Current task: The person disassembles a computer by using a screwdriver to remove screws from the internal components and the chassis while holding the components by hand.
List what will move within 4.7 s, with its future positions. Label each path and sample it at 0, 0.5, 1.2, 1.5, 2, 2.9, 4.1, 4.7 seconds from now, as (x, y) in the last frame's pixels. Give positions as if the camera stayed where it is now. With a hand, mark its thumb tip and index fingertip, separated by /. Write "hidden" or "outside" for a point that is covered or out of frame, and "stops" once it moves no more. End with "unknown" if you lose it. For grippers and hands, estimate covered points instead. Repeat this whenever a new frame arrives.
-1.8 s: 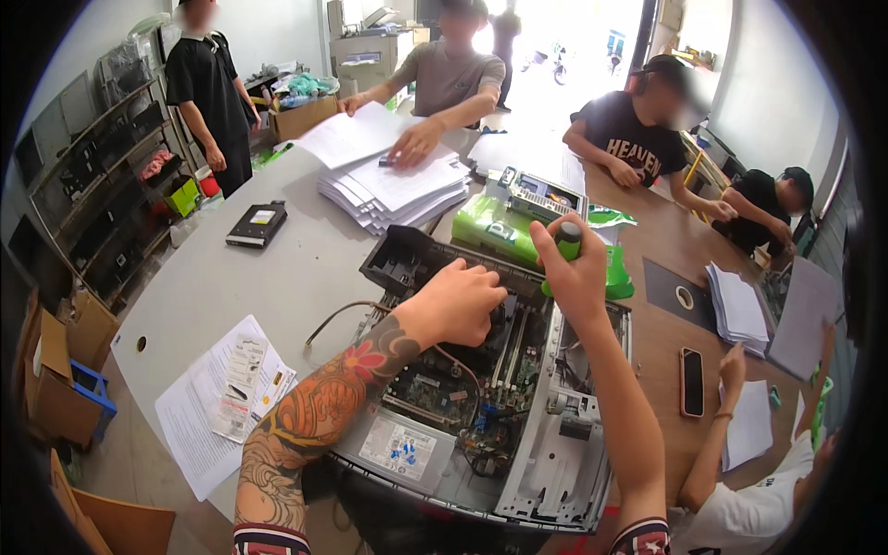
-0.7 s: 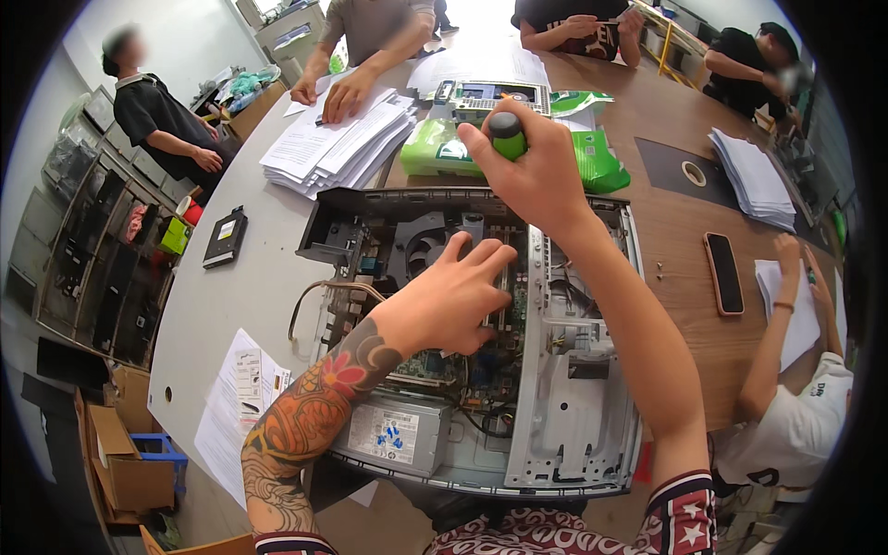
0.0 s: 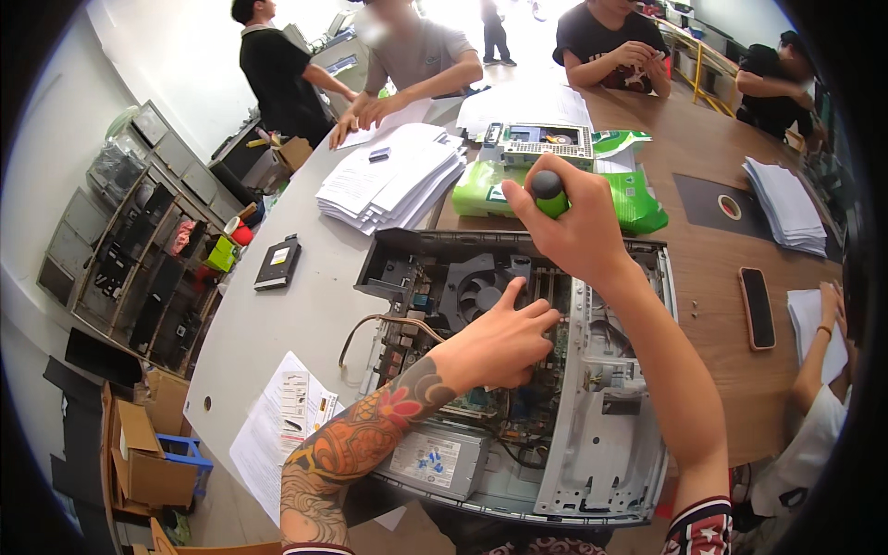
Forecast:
green and black screwdriver: (549, 196) (551, 199) (565, 180) (562, 183) (558, 184) (554, 185) (538, 194) (542, 199)
left hand: (518, 370)/(521, 357) (521, 366)/(528, 353) (492, 331)/(501, 320) (475, 334)/(493, 336) (477, 320)/(491, 341) (515, 365)/(523, 356) (526, 370)/(526, 357) (529, 367)/(528, 356)
right hand: (508, 187)/(535, 192) (510, 194)/(534, 195) (524, 172)/(544, 182) (522, 173)/(544, 186) (519, 175)/(542, 188) (513, 179)/(536, 186) (492, 205)/(528, 197) (494, 213)/(536, 208)

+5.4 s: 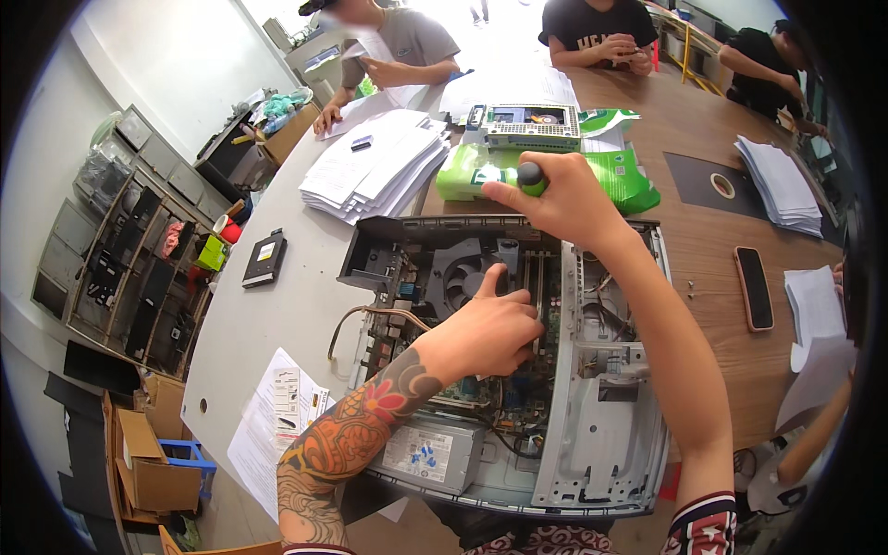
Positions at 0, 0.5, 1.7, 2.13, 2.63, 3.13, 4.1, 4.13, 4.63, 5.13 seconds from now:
green and black screwdriver: (533, 182) (536, 174) (593, 155) (588, 159) (578, 166) (582, 162) (577, 170) stops
left hand: (522, 354)/(519, 342) (523, 354)/(517, 344) (562, 291)/(557, 277) (559, 295)/(555, 283) (554, 290)/(549, 275) (558, 278)/(548, 263) (555, 275)/(543, 258) (554, 278)/(542, 260) (550, 288)/(539, 273) (547, 288)/(539, 268)
right hand: (484, 196)/(522, 191) (490, 179)/(538, 182) (545, 137)/(581, 155) (538, 142)/(576, 157) (528, 149)/(567, 163) (532, 147)/(569, 162) (528, 155)/(565, 167) stops

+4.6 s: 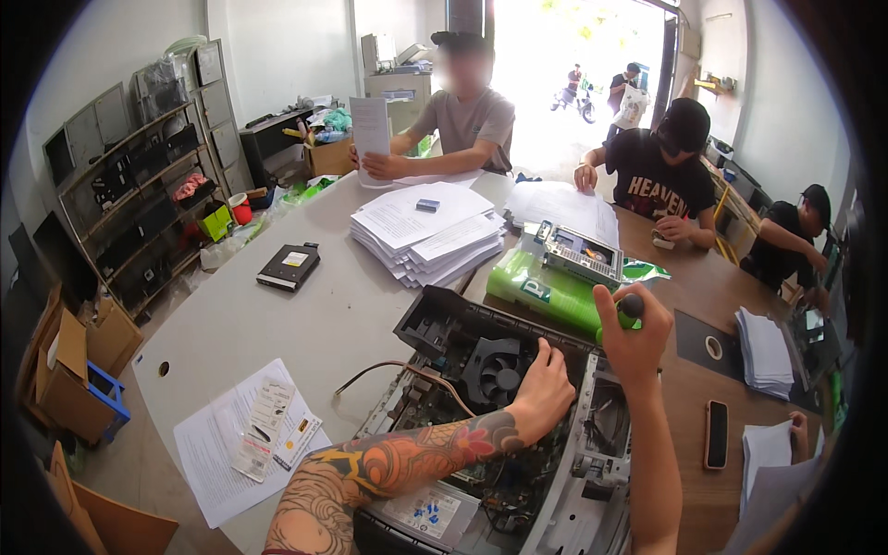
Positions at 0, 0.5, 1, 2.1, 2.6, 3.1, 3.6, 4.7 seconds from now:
left hand: (554, 398)/(548, 382) (551, 397)/(549, 378) (550, 392)/(552, 373) (557, 391)/(566, 373) stops

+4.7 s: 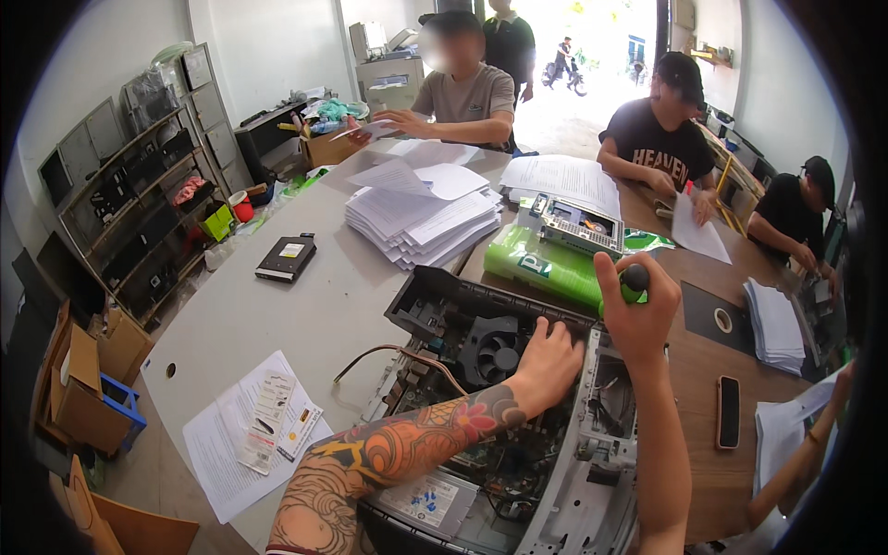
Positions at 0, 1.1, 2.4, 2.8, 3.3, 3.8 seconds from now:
left hand: (560, 371)/(565, 353) (563, 374)/(564, 362) (558, 380)/(552, 369) (558, 373)/(557, 357) (557, 380)/(559, 367) (553, 387)/(555, 374)

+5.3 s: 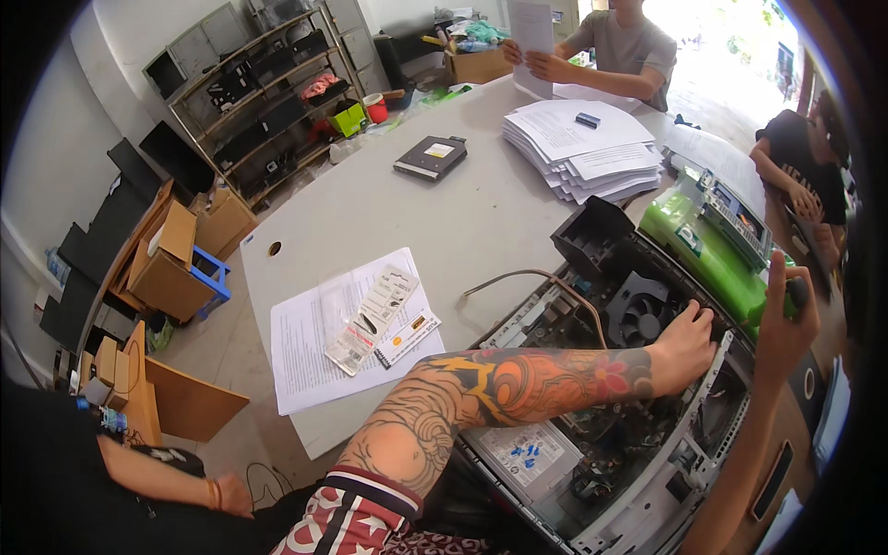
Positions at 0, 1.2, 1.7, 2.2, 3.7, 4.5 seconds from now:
green and black screwdriver: (788, 301) (784, 298) (782, 293) (775, 285) (761, 272) (766, 280)
left hand: (685, 369)/(694, 346) (668, 364)/(692, 334) stops
right hand: (780, 256)/(778, 283) (765, 253)/(777, 288) (764, 250)/(776, 286) (767, 249)/(772, 275) (753, 246)/(762, 269) (752, 247)/(765, 266)

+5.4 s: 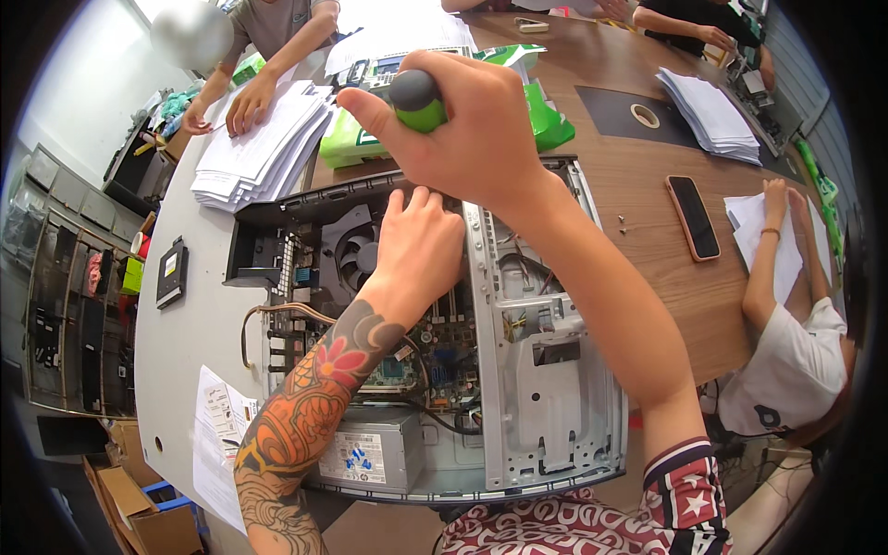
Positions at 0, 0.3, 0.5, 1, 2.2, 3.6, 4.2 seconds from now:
green and black screwdriver: (420, 105) (566, 69) (627, 117) (516, 183) (541, 202) (501, 217) (543, 311)
left hand: (441, 245)/(438, 240) (449, 245)/(445, 236) (442, 242)/(434, 233) (446, 242)/(428, 234) (464, 233)/(459, 220) (448, 242)/(446, 219) (445, 236)/(433, 230)
right hand: (347, 114)/(403, 97) outside (618, 17)/(617, 60) (472, 145)/(487, 145) (469, 199)/(467, 192) (444, 238)/(472, 227) (483, 299)/(552, 282)

